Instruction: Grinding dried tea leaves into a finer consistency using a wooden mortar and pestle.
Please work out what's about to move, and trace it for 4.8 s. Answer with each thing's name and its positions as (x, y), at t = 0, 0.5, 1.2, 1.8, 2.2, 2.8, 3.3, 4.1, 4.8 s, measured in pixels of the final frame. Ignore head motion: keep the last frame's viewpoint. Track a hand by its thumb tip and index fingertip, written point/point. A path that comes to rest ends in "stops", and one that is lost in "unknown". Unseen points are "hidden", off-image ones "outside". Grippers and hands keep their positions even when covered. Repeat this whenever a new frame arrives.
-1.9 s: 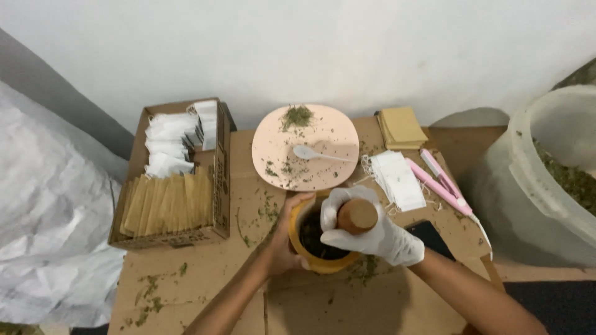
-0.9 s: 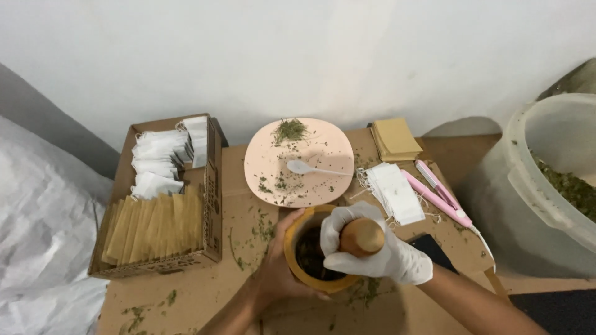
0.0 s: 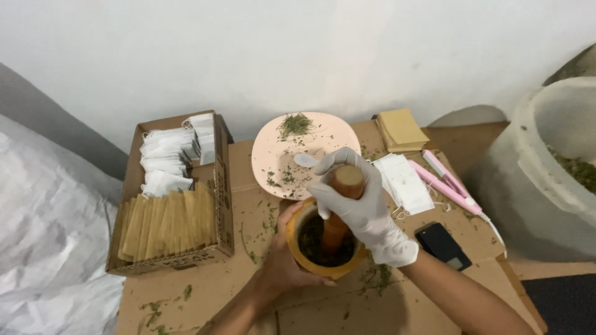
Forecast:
wooden pestle: (340, 209) (345, 221) (341, 223) (339, 223) (339, 217) (335, 217) (336, 213) (355, 221) (338, 216)
right hand: (309, 188)/(316, 178) (327, 208)/(331, 207) (321, 208)/(331, 211) (312, 216)/(322, 214) (329, 208)/(336, 199) (308, 225)/(321, 210) (308, 218)/(323, 205) (321, 234)/(334, 213) (312, 232)/(318, 203)

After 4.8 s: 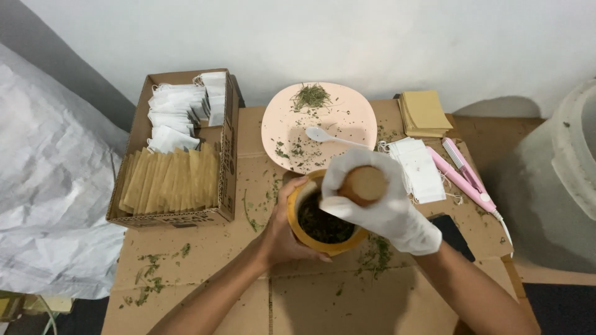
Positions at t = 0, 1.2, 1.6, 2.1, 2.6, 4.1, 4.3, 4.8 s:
wooden pestle: (350, 194) (341, 201) (335, 201) (346, 198) (378, 200) (364, 193) (361, 189) (374, 198)
right hand: (320, 207)/(330, 178) (308, 224)/(317, 189) (308, 209)/(317, 183) (346, 226)/(358, 191) (324, 214)/(334, 195) (353, 192)/(358, 191) (343, 188)/(352, 185) (365, 192)/(368, 192)

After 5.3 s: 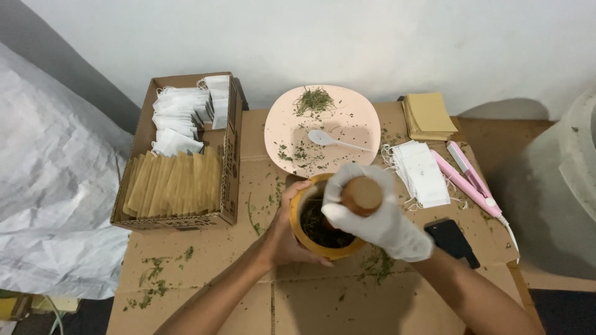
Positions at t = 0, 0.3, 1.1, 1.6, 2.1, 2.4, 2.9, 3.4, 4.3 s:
wooden pestle: (350, 206) (366, 208) (392, 206) (367, 196) (376, 193) (349, 194) (344, 205) (346, 213) (364, 191)
right hand: (331, 215)/(332, 206) (317, 222)/(322, 209) (370, 223)/(380, 205) (345, 205)/(357, 189) (317, 204)/(324, 183) (321, 204)/(328, 186) (301, 210)/(316, 182) (326, 219)/(342, 188) (343, 197)/(352, 189)

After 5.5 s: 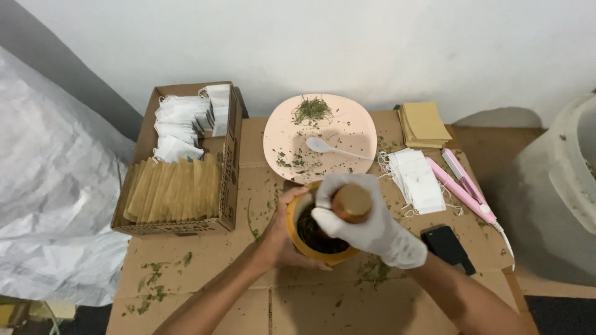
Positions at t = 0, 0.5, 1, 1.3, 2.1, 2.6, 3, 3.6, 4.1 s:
wooden pestle: (343, 210) (337, 209) (336, 207) (345, 219) (357, 205) (346, 207) (339, 222) (354, 213) (345, 222)
right hand: (307, 201)/(314, 202) (302, 228)/(305, 209) (304, 226)/(308, 214) (324, 233)/(332, 230) (323, 198)/(338, 204) (317, 202)/(327, 194) (297, 227)/(306, 216) (323, 205)/(336, 207) (313, 214)/(323, 213)

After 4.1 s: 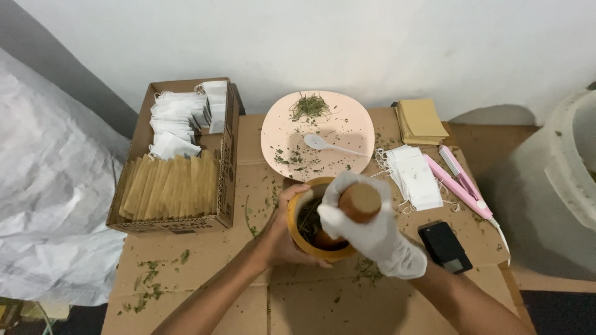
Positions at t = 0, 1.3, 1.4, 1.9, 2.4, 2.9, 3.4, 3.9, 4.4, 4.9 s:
wooden pestle: (346, 219) (361, 201) (351, 205) (350, 215) (347, 208) (347, 220) (353, 220) (352, 205) (349, 208) (347, 216)
right hand: (313, 211)/(324, 210) (321, 196)/(330, 201) (320, 198)/(326, 198) (320, 202)/(333, 205) (304, 209)/(311, 202) (317, 220)/(328, 212) (319, 207)/(327, 209) (317, 193)/(327, 200) (313, 199)/(325, 200) (312, 208)/(317, 203)

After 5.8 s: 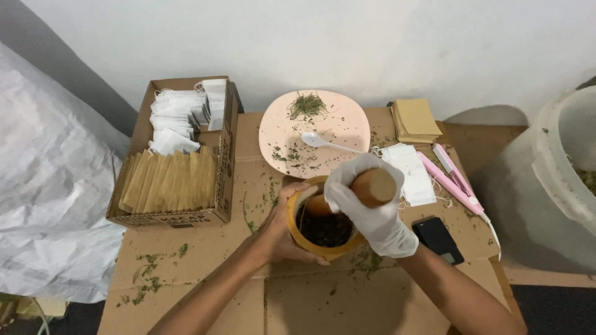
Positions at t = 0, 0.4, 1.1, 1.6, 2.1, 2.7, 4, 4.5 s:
wooden pestle: (348, 196) (353, 202) (343, 203) (345, 209) (343, 211) (343, 201) (343, 209) (346, 205)
right hand: (316, 184)/(326, 191) (319, 191)/(331, 193) (307, 193)/(315, 199) (313, 201)/(324, 202) (302, 203)/(310, 193) (311, 192)/(321, 199) (304, 207)/(314, 198) (312, 199)/(324, 196)

